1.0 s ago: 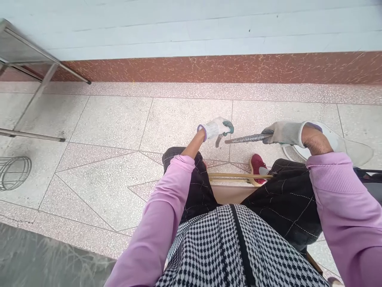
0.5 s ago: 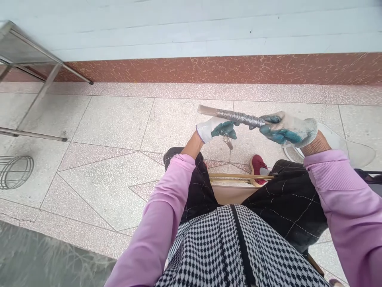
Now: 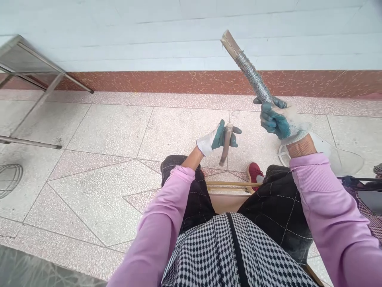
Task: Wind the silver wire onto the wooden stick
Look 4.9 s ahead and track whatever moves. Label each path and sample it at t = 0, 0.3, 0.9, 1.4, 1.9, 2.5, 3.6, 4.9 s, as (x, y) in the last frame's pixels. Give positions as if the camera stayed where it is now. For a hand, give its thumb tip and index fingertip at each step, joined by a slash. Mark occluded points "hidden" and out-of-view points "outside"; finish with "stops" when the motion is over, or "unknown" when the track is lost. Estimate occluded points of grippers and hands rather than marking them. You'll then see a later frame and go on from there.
wooden stick wound with silver wire: (254, 79) (261, 85) (275, 83) (296, 81) (283, 80) (240, 106) (227, 123) (273, 84)
bare curved wooden stick: (227, 144) (212, 142) (192, 132) (192, 148) (196, 134) (211, 137) (218, 139) (191, 133)
left hand: (230, 119)/(237, 133) (212, 112)/(218, 114) (174, 103)/(184, 106) (181, 128)/(188, 129) (189, 101)/(191, 108) (226, 122)/(228, 113) (229, 128)/(230, 118) (190, 115)/(187, 107)
right hand: (262, 109)/(255, 103) (266, 114)/(261, 108) (272, 106)/(269, 104) (287, 96)/(287, 98) (277, 104)/(274, 104) (249, 126)/(247, 125) (241, 139)/(235, 142) (271, 114)/(263, 120)

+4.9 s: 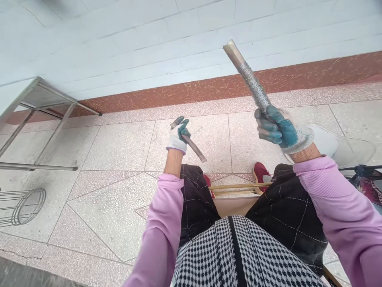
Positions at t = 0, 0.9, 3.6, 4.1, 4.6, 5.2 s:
wooden stick wound with silver wire: (255, 88) (275, 59) (228, 138) (221, 135) (215, 134) (198, 133)
bare curved wooden stick: (189, 142) (230, 185) (220, 195) stops
left hand: (187, 125)/(184, 118) (214, 170)/(211, 167) (220, 144)/(219, 137) (223, 148)/(221, 143) (217, 148)/(215, 141) (210, 133)/(204, 141)
right hand: (258, 116)/(253, 122) (268, 105)/(282, 110) (241, 143)/(242, 140) (227, 163)/(226, 157) (223, 163)/(224, 159) (231, 155)/(240, 157)

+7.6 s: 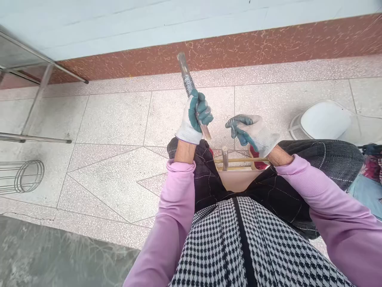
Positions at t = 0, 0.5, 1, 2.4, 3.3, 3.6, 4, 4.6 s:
wooden stick wound with silver wire: (193, 96) (221, 101) (224, 104) (173, 101) (198, 97) (184, 98) (182, 96) (178, 96)
bare curved wooden stick: (225, 159) (225, 159) (225, 159) hidden hidden (241, 154) (241, 154) (242, 149)
left hand: (198, 91)/(201, 100) (228, 116)/(225, 112) (231, 120)/(228, 115) (181, 94)/(183, 95) (214, 94)/(215, 100) (195, 86)/(200, 94) (190, 91)/(195, 92) (180, 82)/(193, 86)
right hand: (229, 123)/(227, 127) (236, 117)/(237, 123) (235, 116)/(240, 124) unknown

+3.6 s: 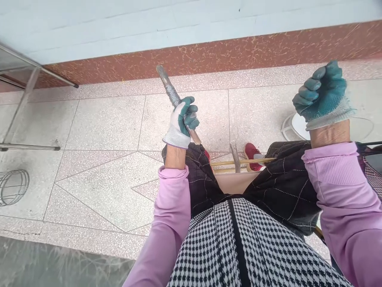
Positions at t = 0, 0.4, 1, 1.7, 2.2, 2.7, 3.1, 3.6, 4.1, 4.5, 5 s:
wooden stick wound with silver wire: (178, 104) (176, 102) (172, 101) (183, 103) (184, 129) (183, 131) (131, 132) (104, 127) (160, 78) (157, 80) (124, 116)
bare curved wooden stick: (236, 158) (236, 158) (237, 153) (238, 145) (213, 194) (209, 183) (263, 136) (242, 132) (223, 128) stops
left hand: (188, 92)/(193, 99) (184, 96)/(189, 97) (173, 87)/(187, 91) (196, 97)/(195, 102) (197, 121)/(198, 125) (192, 124)/(194, 127) (129, 123)/(135, 125) (111, 113)/(110, 125) (181, 74)/(177, 84) (176, 72)/(173, 85) (123, 103)/(128, 107)
right hand: (327, 66)/(317, 82) (251, 124)/(249, 118) (213, 172)/(210, 162) (251, 117)/(247, 107) (208, 178)/(207, 177) (204, 212)/(208, 204) (263, 149)/(269, 151) unknown

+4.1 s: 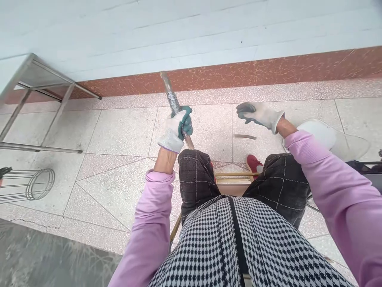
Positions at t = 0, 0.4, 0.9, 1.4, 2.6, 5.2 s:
wooden stick wound with silver wire: (176, 109) (174, 112) (146, 135) (141, 151) (140, 168) (130, 186)
left hand: (191, 107)/(188, 113) (188, 106)/(185, 115) (146, 124)/(150, 129) (141, 139)/(144, 144) (139, 159)/(141, 162) (130, 178)/(132, 181)
right hand: (239, 117)/(237, 112) (220, 149)/(220, 149) (247, 140)/(246, 140) (236, 154)/(233, 149) (218, 147)/(220, 146) (245, 168)/(241, 163)

